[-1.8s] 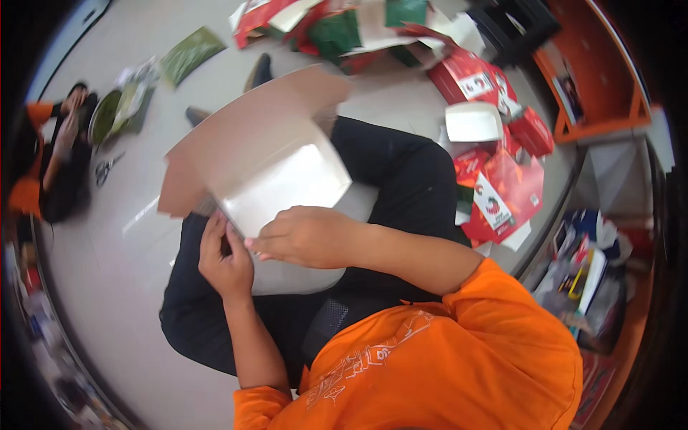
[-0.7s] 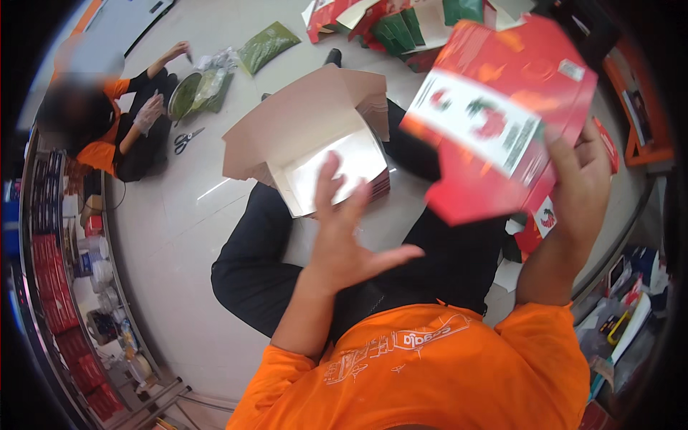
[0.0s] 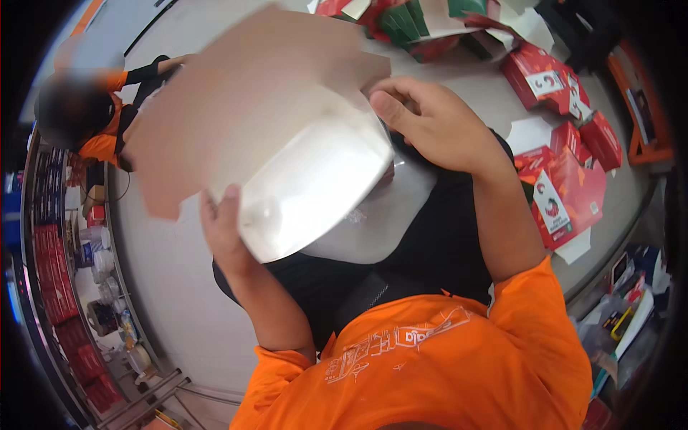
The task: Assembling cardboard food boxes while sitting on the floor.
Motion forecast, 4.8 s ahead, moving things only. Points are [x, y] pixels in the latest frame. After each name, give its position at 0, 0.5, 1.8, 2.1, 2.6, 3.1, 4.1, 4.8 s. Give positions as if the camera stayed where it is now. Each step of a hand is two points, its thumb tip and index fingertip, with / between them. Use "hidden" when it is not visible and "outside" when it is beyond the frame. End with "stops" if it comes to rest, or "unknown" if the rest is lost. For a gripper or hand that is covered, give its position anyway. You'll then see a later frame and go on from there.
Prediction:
stack of nested cardboard food boxes: [385, 178] [385, 178] [298, 185] [301, 183] [301, 181] [294, 181] [319, 188] [323, 178]
red and green cardboard food box: [285, 161] [334, 105] [280, 139] [279, 140] [277, 138] [286, 148] [302, 144] [304, 141]
left hand: [230, 188]/[222, 171] [258, 162]/[254, 144] [319, 200]/[302, 186] [319, 198]/[306, 188] [320, 200]/[306, 190] [312, 191]/[297, 178] [307, 162]/[301, 152] [304, 160]/[300, 150]
right hand: [373, 103]/[377, 105] [390, 94]/[389, 82] [326, 190]/[309, 187] [318, 192]/[312, 187] [328, 190]/[305, 193] [303, 137]/[286, 138] [316, 137]/[300, 136] [317, 137]/[305, 134]

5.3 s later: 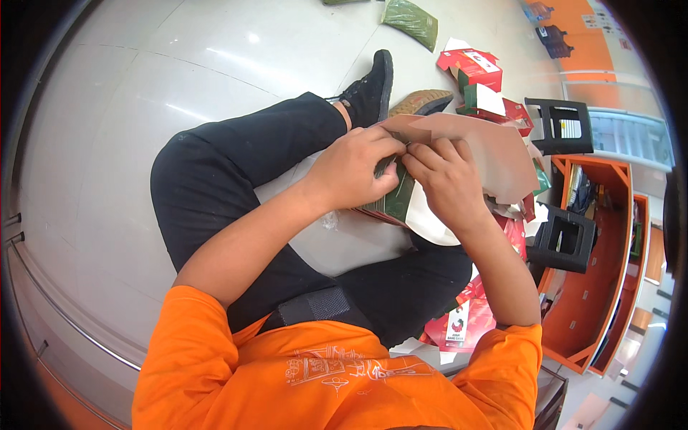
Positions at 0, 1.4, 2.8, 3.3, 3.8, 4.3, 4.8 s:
stack of nested cardboard food boxes: [382, 193] [403, 169] [405, 175] [403, 175] [407, 178] [417, 184] [426, 182]
red and green cardboard food box: [441, 185] [403, 164] [405, 159] [401, 160] [407, 163] [420, 177] [428, 175]
red and green cardboard food box: hidden [549, 198] [521, 193] [505, 183] [509, 187] [508, 188] hidden
red and green cardboard food box: hidden [466, 162] [466, 162] [466, 162] [466, 162] [472, 167] [549, 219]
left hand: [392, 167]/[399, 152] [359, 164]/[359, 155] [354, 189]/[364, 172] [358, 192]/[368, 174] [364, 190]/[372, 173] [374, 205]/[382, 189] [382, 199]/[388, 182]
right hand: [418, 172]/[408, 158] [466, 201]/[453, 197] [503, 211]/[511, 218] [478, 182]/[473, 192] [490, 181]/[484, 182] [487, 180]/[485, 177] [559, 253]/[557, 242]

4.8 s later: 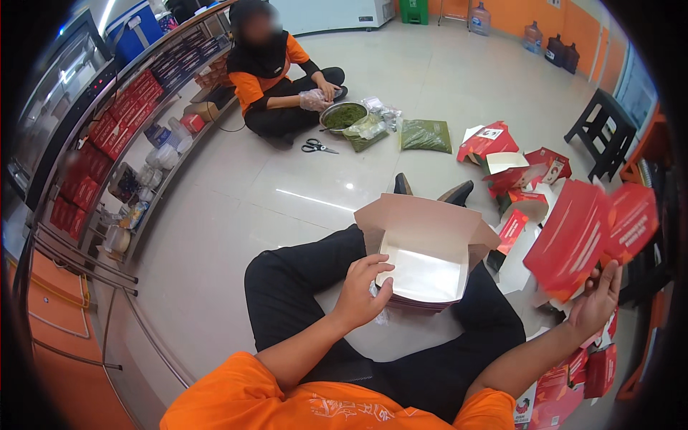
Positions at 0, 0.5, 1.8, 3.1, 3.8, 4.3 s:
stack of nested cardboard food boxes: [425, 261] [424, 263] [387, 255] [379, 254] [395, 274] [394, 270]
red and green cardboard food box: [581, 236] [595, 262] [434, 240] [408, 238] [412, 250] [420, 254]
left hand: [389, 282]/[389, 268] [394, 278]/[394, 263] [383, 282]/[386, 262] [383, 290]/[381, 277] [398, 250]/[399, 241] [394, 249]/[393, 245]
right hand: [612, 264]/[609, 253] [552, 309]/[550, 298] [477, 297]/[468, 291] [393, 285]/[391, 271] [418, 236]/[395, 230] [417, 247]/[401, 243]

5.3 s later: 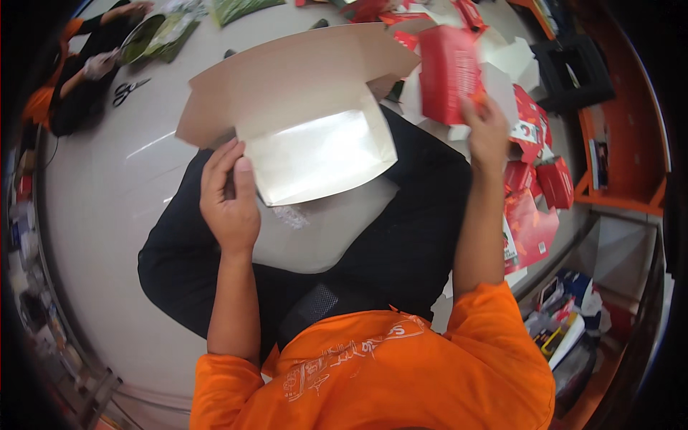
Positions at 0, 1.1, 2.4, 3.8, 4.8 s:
stack of nested cardboard food boxes: [301, 134] [274, 181] [297, 187] [342, 150] [299, 155]
red and green cardboard food box: [449, 75] [325, 101] [323, 141] [337, 132] [268, 124]
left hand: [245, 159]/[244, 145] [282, 169]/[274, 161] [335, 220]/[313, 205] [321, 218]/[291, 181] [318, 157]/[312, 137]
right hand: [467, 102]/[469, 97] [405, 157]/[377, 140] [348, 187]/[289, 187] [424, 87]/[409, 91] [329, 138]/[317, 145]

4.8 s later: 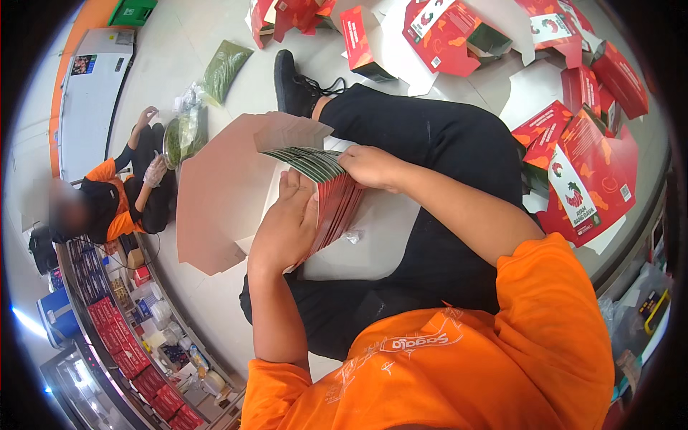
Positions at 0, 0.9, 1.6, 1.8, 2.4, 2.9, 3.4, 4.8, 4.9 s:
stack of nested cardboard food boxes: [312, 193] [275, 201] [288, 237] [283, 243] [274, 245] [268, 243] [265, 240] [314, 198] [314, 203]
red and green cardboard food box: [368, 45] [344, 30] [216, 224] [221, 227] [195, 265] [205, 269] [212, 259] [229, 203] [230, 201]
left hand: [311, 199]/[308, 179] [281, 217]/[280, 205] [256, 229]/[248, 220] [256, 229]/[247, 220] [261, 239]/[255, 228] [284, 247]/[264, 239] [288, 249]/[262, 238] [282, 183]/[282, 174] [277, 186]/[279, 176]
right hand: [338, 159]/[339, 165] [366, 50]/[376, 40] [345, 178]/[315, 190] [344, 172]/[318, 177] [271, 246]/[253, 249] [274, 262]/[263, 264] [255, 203]/[231, 218] [273, 170]/[269, 157] [274, 178]/[272, 165]

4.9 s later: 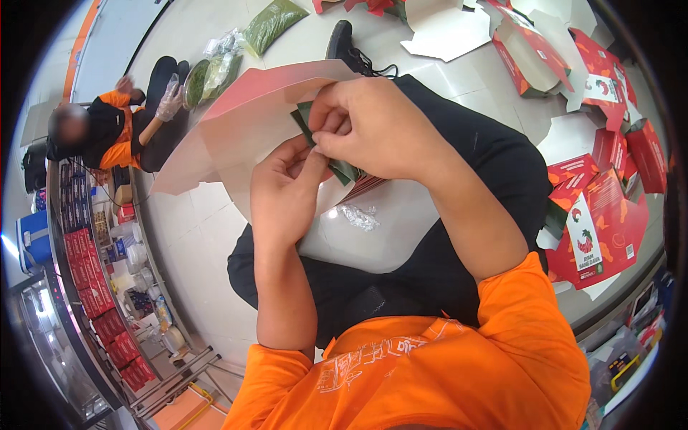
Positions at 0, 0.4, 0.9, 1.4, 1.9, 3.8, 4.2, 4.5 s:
stack of nested cardboard food boxes: [355, 177] [359, 164] [356, 174] [357, 175] [359, 167] [270, 225] [280, 208] [275, 188]
red and green cardboard food box: [530, 58] [530, 58] [530, 58] [530, 58] [530, 58] [317, 87] [356, 77] [338, 14]
red and green cardboard food box: [274, 145] [273, 144] [277, 147] [275, 151] [273, 143] hidden [244, 179] [263, 171]
left hand: [320, 147]/[320, 139] [310, 111]/[314, 128] [311, 124]/[304, 141] [316, 125]/[309, 148] [333, 117]/[318, 133] [259, 217]/[241, 188] [278, 206]/[266, 191] [279, 209]/[268, 193]
right hand: [323, 137]/[322, 124] [334, 121]/[335, 113] [333, 128]/[337, 113] [337, 124]/[337, 113] [348, 119]/[340, 112] [278, 61]/[326, 4] [367, 167]/[346, 162] [337, 183]/[320, 180]

